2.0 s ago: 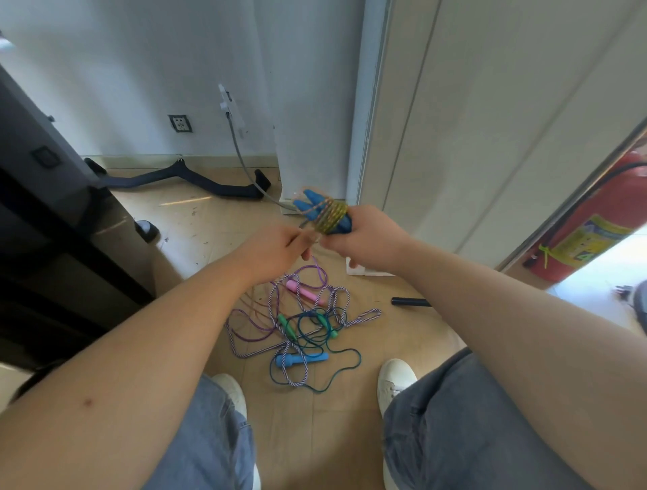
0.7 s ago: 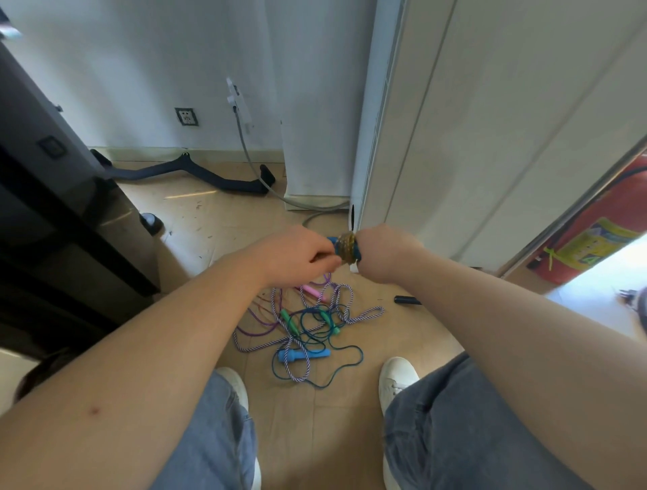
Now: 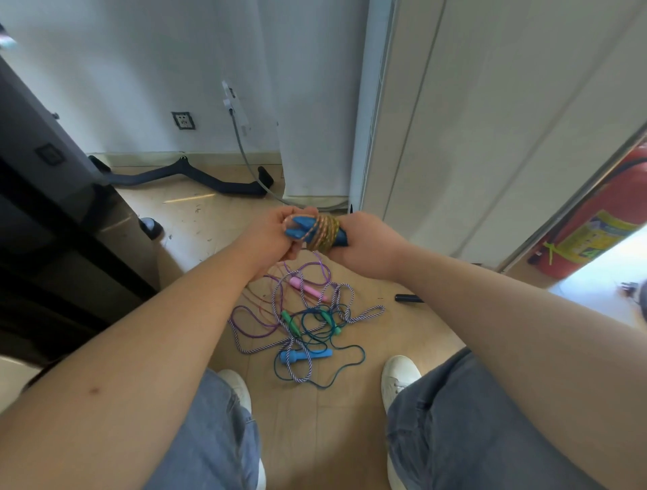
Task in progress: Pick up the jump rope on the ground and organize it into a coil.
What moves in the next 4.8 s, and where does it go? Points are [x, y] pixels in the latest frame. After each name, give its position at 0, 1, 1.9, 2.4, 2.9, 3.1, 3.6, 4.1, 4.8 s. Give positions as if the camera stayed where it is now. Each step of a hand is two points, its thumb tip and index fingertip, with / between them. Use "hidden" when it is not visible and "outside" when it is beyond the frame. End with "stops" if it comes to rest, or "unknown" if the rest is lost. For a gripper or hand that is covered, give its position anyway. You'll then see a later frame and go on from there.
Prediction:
blue-handled jump rope with yellow-orange cord: [321, 231] [324, 227] [333, 238] [328, 236] [321, 243] [323, 243] [330, 249] [329, 250] [330, 232]
left hand: [307, 219]/[318, 219] [311, 213]/[313, 211] [322, 228]/[307, 200] [318, 219]/[318, 216] [315, 219]/[313, 221] [314, 223]/[309, 222] [318, 221]/[324, 221] [316, 224]/[324, 225] [307, 214]/[323, 221]
right hand: [326, 248]/[335, 250] [320, 252]/[334, 205] [332, 216]/[323, 209] [340, 212]/[326, 208] [324, 224]/[315, 219] [323, 219]/[315, 213] [338, 225]/[329, 223] [326, 225]/[322, 226] [319, 243]/[321, 220]

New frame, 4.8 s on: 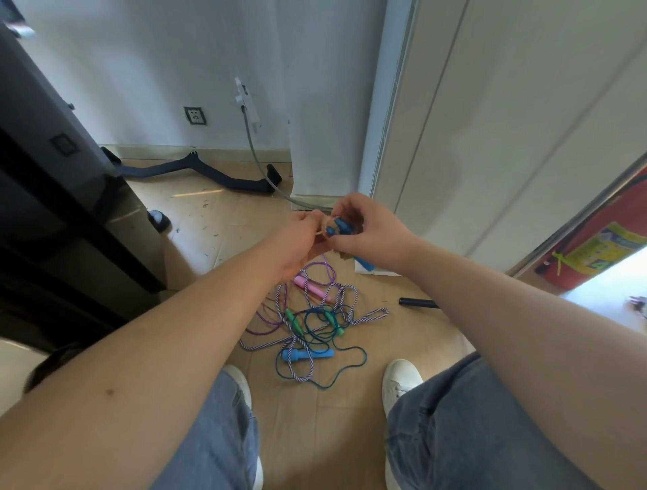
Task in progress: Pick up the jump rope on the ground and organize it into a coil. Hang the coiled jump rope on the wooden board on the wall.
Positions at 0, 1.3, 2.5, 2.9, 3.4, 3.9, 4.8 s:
blue-handled jump rope with yellow-orange cord: [340, 232] [357, 275] [325, 244] [299, 198] [269, 161] outside outside
left hand: [317, 214]/[333, 221] [309, 225]/[314, 214] [304, 208]/[314, 206] [281, 174]/[288, 176] [250, 114]/[254, 116] outside outside
right hand: [329, 243]/[332, 221] [328, 262]/[323, 250] [324, 205]/[329, 204] [307, 164]/[306, 166] [256, 111]/[257, 110] outside outside

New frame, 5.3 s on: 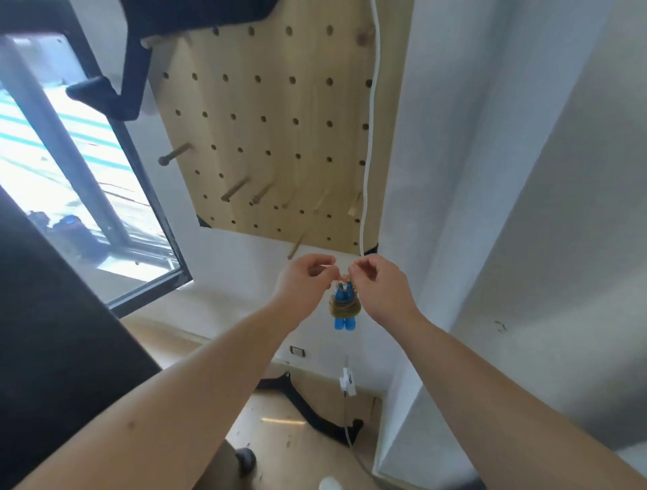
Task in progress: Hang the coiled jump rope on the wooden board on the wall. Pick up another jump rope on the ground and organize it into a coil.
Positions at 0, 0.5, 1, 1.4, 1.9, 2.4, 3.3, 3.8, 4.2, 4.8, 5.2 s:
blue-handled jump rope with yellow-orange cord: [345, 306] [351, 248] [351, 240] [351, 243] [351, 243] [351, 243] hidden hidden hidden hidden hidden
left hand: [334, 267]/[336, 259] [341, 215]/[348, 212] [345, 231]/[338, 224] [326, 311]/[322, 290] [386, 488]/[359, 416] outside outside outside outside outside outside
right hand: [354, 262]/[351, 269] [363, 212]/[358, 217] [364, 222]/[363, 222] [375, 290]/[374, 274] [428, 467]/[427, 415] outside outside outside outside outside outside

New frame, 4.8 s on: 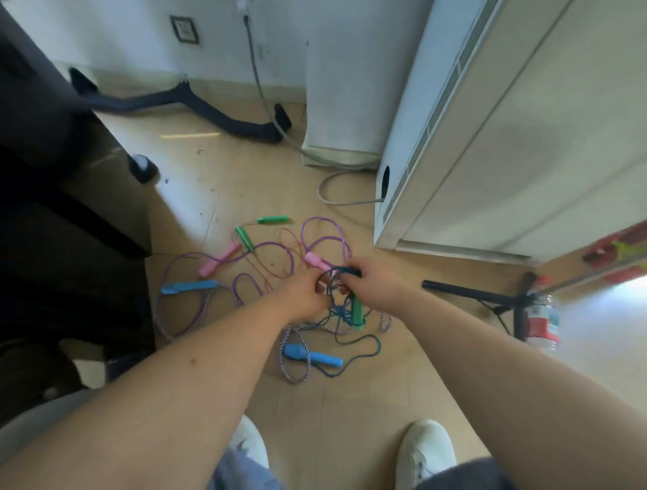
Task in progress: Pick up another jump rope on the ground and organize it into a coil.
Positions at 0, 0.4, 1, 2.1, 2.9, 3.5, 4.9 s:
green-handled jump rope with dark teal cord: [346, 303] [361, 319] [447, 357] [389, 240] [400, 242] [395, 250] [399, 248]
left hand: [334, 296]/[335, 287] [332, 273]/[354, 273] [383, 233]/[398, 234] [360, 199]/[366, 181] [367, 221]/[405, 203] [386, 238]/[401, 220] [415, 196]/[413, 184]
right hand: [340, 273]/[337, 280] [370, 263]/[350, 269] [437, 277]/[428, 271] [453, 219]/[435, 202] [411, 221]/[398, 217] [438, 199]/[424, 204] [412, 210]/[386, 209]

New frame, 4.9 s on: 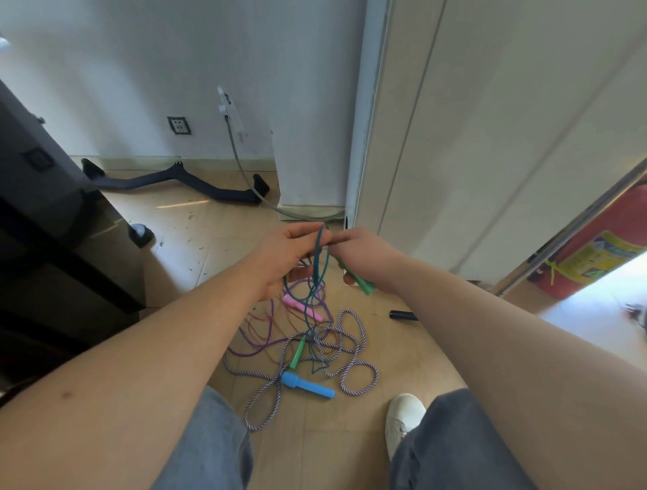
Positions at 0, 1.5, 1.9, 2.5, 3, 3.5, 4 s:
green-handled jump rope with dark teal cord: [317, 271] [310, 252] [297, 258] [310, 266] [329, 252] [335, 246] [330, 266]
left hand: [329, 235]/[331, 227] [296, 234]/[304, 210] [287, 233]/[293, 210] [300, 217]/[304, 200] [311, 248]/[302, 257] [301, 225]/[309, 258] [269, 198]/[277, 216]
right hand: [332, 245]/[315, 246] [328, 228]/[327, 232] [323, 241]/[325, 241] [315, 277]/[306, 273] [348, 220]/[346, 221] [333, 230]/[333, 224] [343, 292]/[343, 294]

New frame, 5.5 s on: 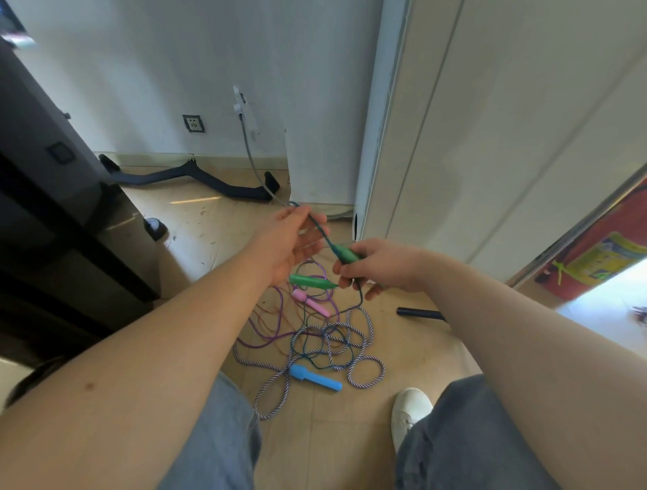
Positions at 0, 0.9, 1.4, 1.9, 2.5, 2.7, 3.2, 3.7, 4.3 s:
green-handled jump rope with dark teal cord: [334, 265] [345, 260] [327, 251] [322, 249] [336, 255] [340, 250] [336, 247] [327, 229] [330, 283]
left hand: [309, 207]/[318, 213] [304, 226]/[312, 227] [304, 218]/[309, 219] [299, 213]/[306, 216] [318, 256]/[334, 237] [319, 246]/[338, 252] [314, 217]/[318, 236] [313, 243]/[318, 253] [347, 278]/[331, 292]
right hand: [339, 270]/[336, 271] [364, 258]/[371, 266] [328, 264]/[325, 253] [318, 254]/[309, 237] [339, 263]/[347, 264] [341, 267]/[348, 267] [336, 275]/[340, 281] [333, 258]/[333, 260] [362, 268]/[355, 273]

